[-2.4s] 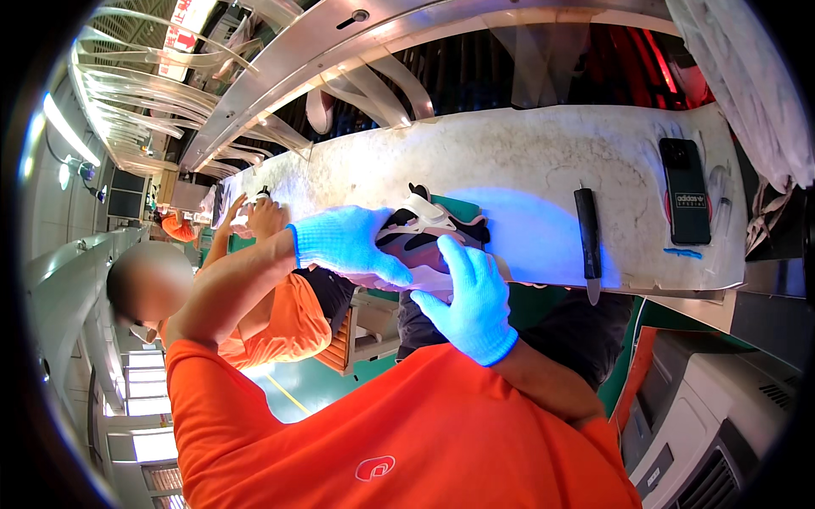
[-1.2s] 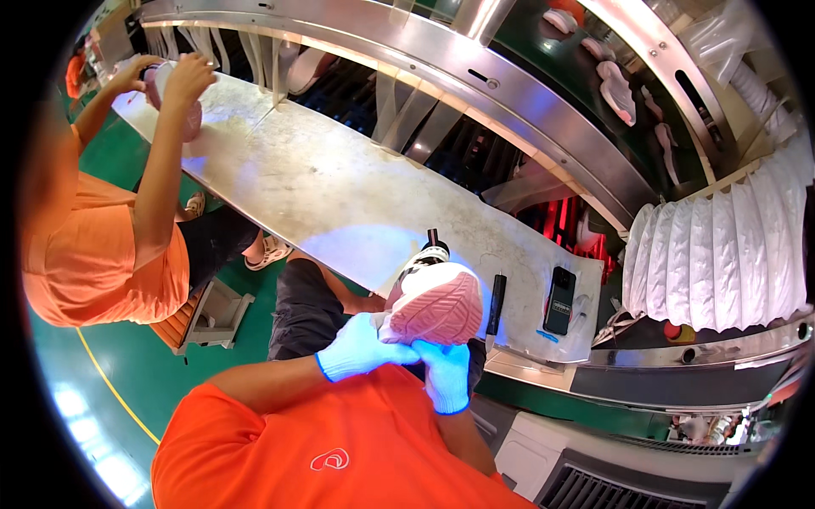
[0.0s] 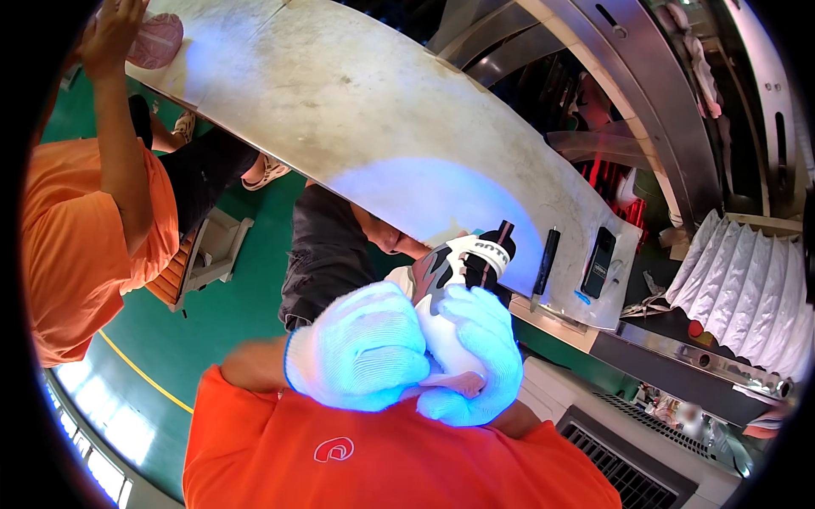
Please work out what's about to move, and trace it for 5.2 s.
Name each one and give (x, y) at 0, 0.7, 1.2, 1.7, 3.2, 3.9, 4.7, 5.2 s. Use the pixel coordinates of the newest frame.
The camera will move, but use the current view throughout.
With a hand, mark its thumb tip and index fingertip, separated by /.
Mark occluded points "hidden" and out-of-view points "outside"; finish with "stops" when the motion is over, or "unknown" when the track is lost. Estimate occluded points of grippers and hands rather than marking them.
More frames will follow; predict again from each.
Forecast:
pink, white and black sneaker: (446, 299) (483, 297) (474, 313) (475, 305) (459, 226) (463, 224) (449, 224) (500, 192)
left hand: (424, 385)/(430, 376) (472, 392)/(487, 368) (445, 357)/(457, 291) (464, 368)/(456, 350) (426, 256)/(444, 237) (440, 268)/(451, 236) (401, 170)/(414, 139) (484, 234)/(535, 165)
right hand: (410, 408)/(459, 319) (459, 395)/(476, 357) (477, 382)/(521, 335) (457, 392)/(497, 342) (463, 287)/(492, 237) (466, 279)/(495, 233) (502, 240)/(519, 222) (543, 176)/(501, 161)

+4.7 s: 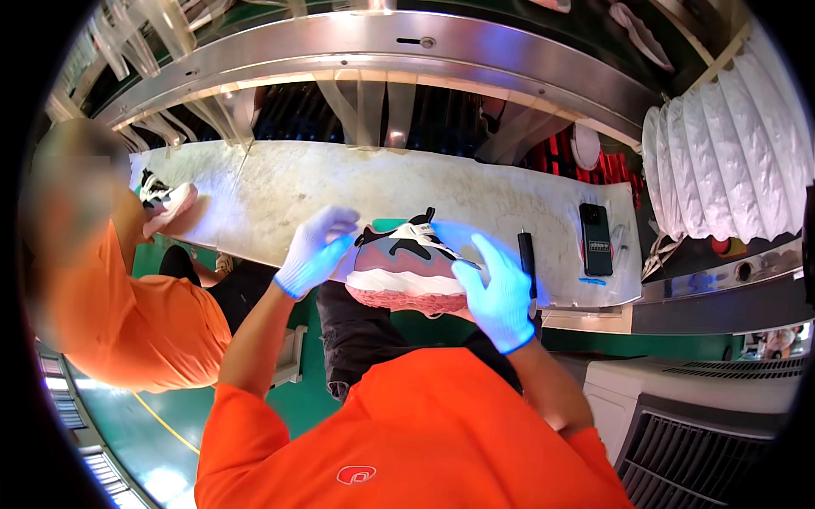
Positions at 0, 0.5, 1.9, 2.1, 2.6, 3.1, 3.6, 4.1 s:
pink, white and black sneaker: (407, 270) (442, 225) (496, 253) (502, 255) (505, 260) (538, 262) (543, 279) (480, 278)
left hand: (361, 244)/(363, 217) (411, 265)/(433, 191) (471, 292)/(470, 216) (469, 293)/(466, 215) (472, 291)/(470, 224) (503, 285)/(494, 234) (522, 319)/(533, 260) (469, 342)/(452, 215)
right hand: (458, 263)/(472, 241) (492, 190)/(451, 197) (526, 315)/(529, 201) (540, 310)/(533, 211) (531, 324)/(533, 214) (590, 288)/(568, 204) (575, 286)/(568, 238) (521, 329)/(554, 268)

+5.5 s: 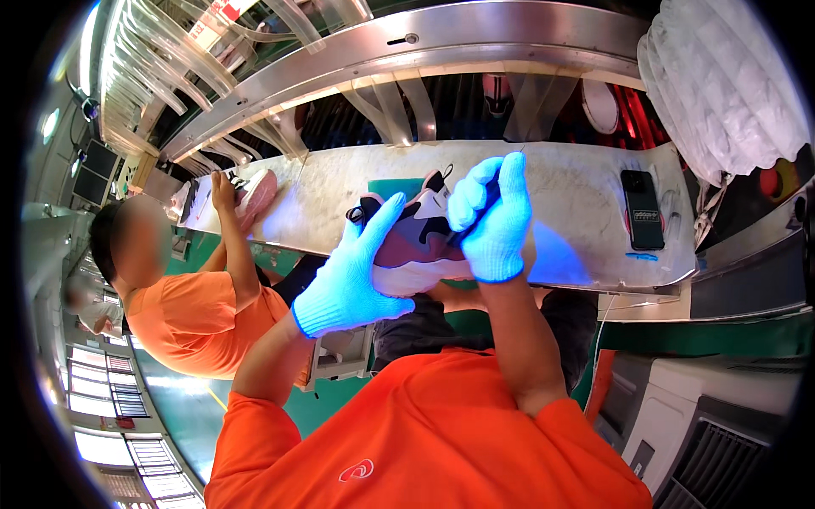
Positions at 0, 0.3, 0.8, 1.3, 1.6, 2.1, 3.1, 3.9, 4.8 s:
pink, white and black sneaker: (415, 238) (409, 247) (418, 249) (403, 255) (406, 240) (405, 233) (402, 239) (415, 240) (423, 232)
black-handled knife: (474, 214) (447, 238) (466, 224) (437, 233) (461, 216) (459, 231) (449, 220) (466, 250) (479, 213)
left hand: (404, 307)/(397, 197) (412, 306)/(410, 201) (413, 304)/(417, 222) (408, 310)/(408, 227) (389, 295)/(385, 212) (386, 284)/(380, 208) (404, 289)/(380, 203) (414, 275)/(382, 202) (423, 282)/(398, 188)
right hand: (516, 158)/(477, 179) (518, 163)/(482, 184) (510, 153)/(474, 179) (486, 142)/(450, 170) (517, 146)/(473, 165) (509, 165)/(465, 191) (478, 162)/(440, 185) (444, 242)/(460, 210) (536, 172)/(474, 196)

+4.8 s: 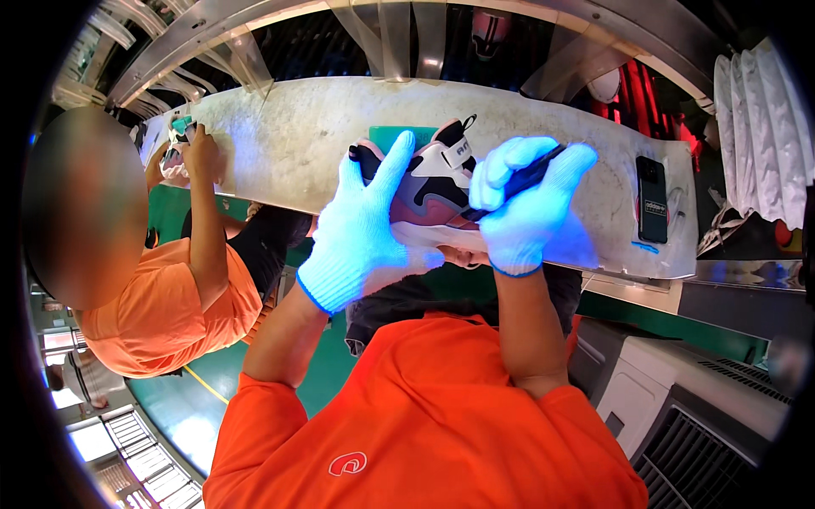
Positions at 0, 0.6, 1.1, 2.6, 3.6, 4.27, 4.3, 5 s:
pink, white and black sneaker: (430, 196) (418, 200) (435, 210) (470, 185) (472, 206) (478, 203) stops
black-handled knife: (513, 186) (487, 184) (593, 229) (565, 204) (553, 210) (555, 188) (555, 187) (548, 191)
left hand: (425, 256)/(402, 137) (420, 244)/(386, 136) (417, 239)/(375, 135) (419, 220)/(413, 143) (464, 246)/(443, 133) (458, 247)/(474, 146) (459, 246)/(480, 149) (460, 238)/(497, 156)
right hand: (590, 153)/(517, 167) (535, 132)/(475, 166) (594, 203)/(561, 188) (543, 165)/(539, 179) (510, 175)/(521, 180) (606, 120)/(576, 140) (608, 121)/(576, 141) (584, 112)/(550, 138)

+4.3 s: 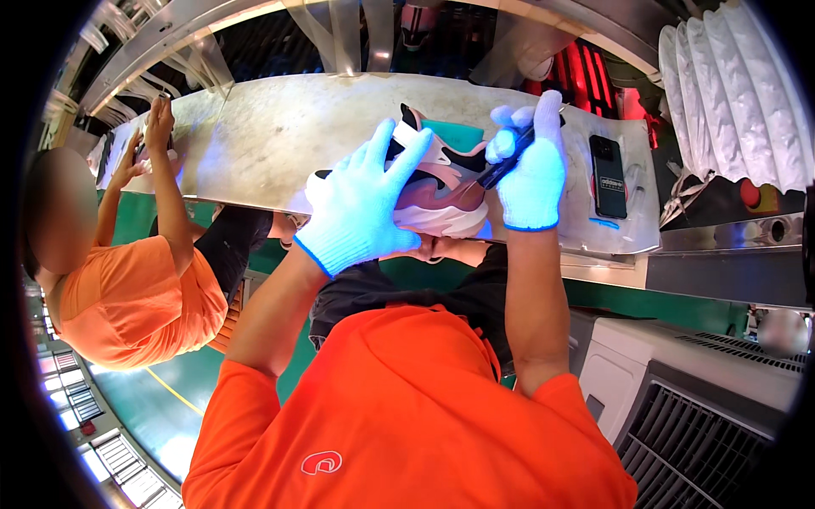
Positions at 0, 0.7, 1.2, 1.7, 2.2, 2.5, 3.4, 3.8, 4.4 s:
pink, white and black sneaker: (427, 185) (429, 185) (427, 207) (420, 210) (428, 209) (427, 208) (432, 207) (429, 205) (428, 199)
black-handled knife: (502, 165) (494, 168) (479, 197) (460, 195) (490, 212) (489, 207) (492, 187) (488, 197) (479, 198)
left hand: (408, 230)/(424, 132) (409, 222)/(441, 138) (411, 253)/(430, 171) (419, 252)/(432, 169) (427, 262)/(442, 187) (430, 261)/(436, 199) (425, 257)/(433, 196) (428, 264)/(437, 194) (433, 254)/(439, 196)
right hand: (552, 97)/(521, 119) (526, 89)/(493, 117) (522, 137)/(498, 146) (522, 129)/(490, 156) (558, 167)/(525, 177) (556, 164)/(518, 171) (524, 142)/(491, 159) (526, 144)/(497, 153) (530, 140)/(503, 148)

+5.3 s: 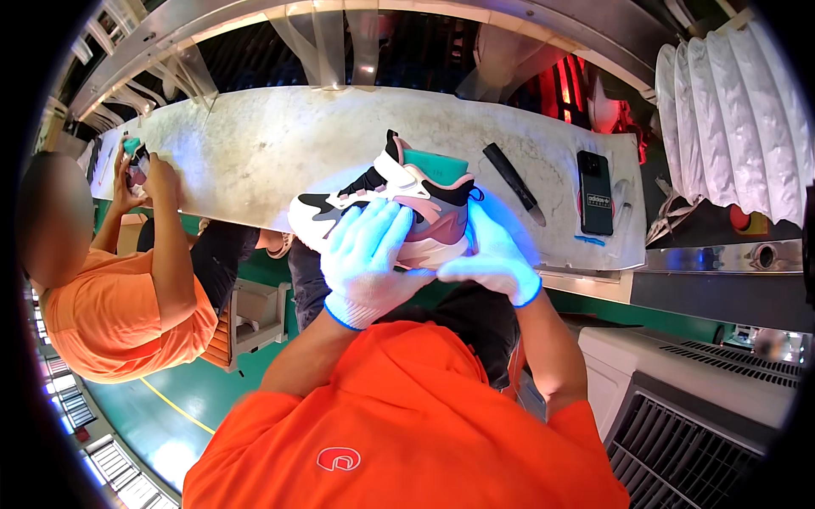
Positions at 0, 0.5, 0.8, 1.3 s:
left hand: (434, 255)/(408, 211) (429, 261)/(408, 219) (314, 260)/(277, 205) (372, 262)/(358, 175)
right hand: (446, 268)/(441, 188) (412, 237)/(433, 188) (419, 236)/(443, 191) (417, 250)/(447, 194)

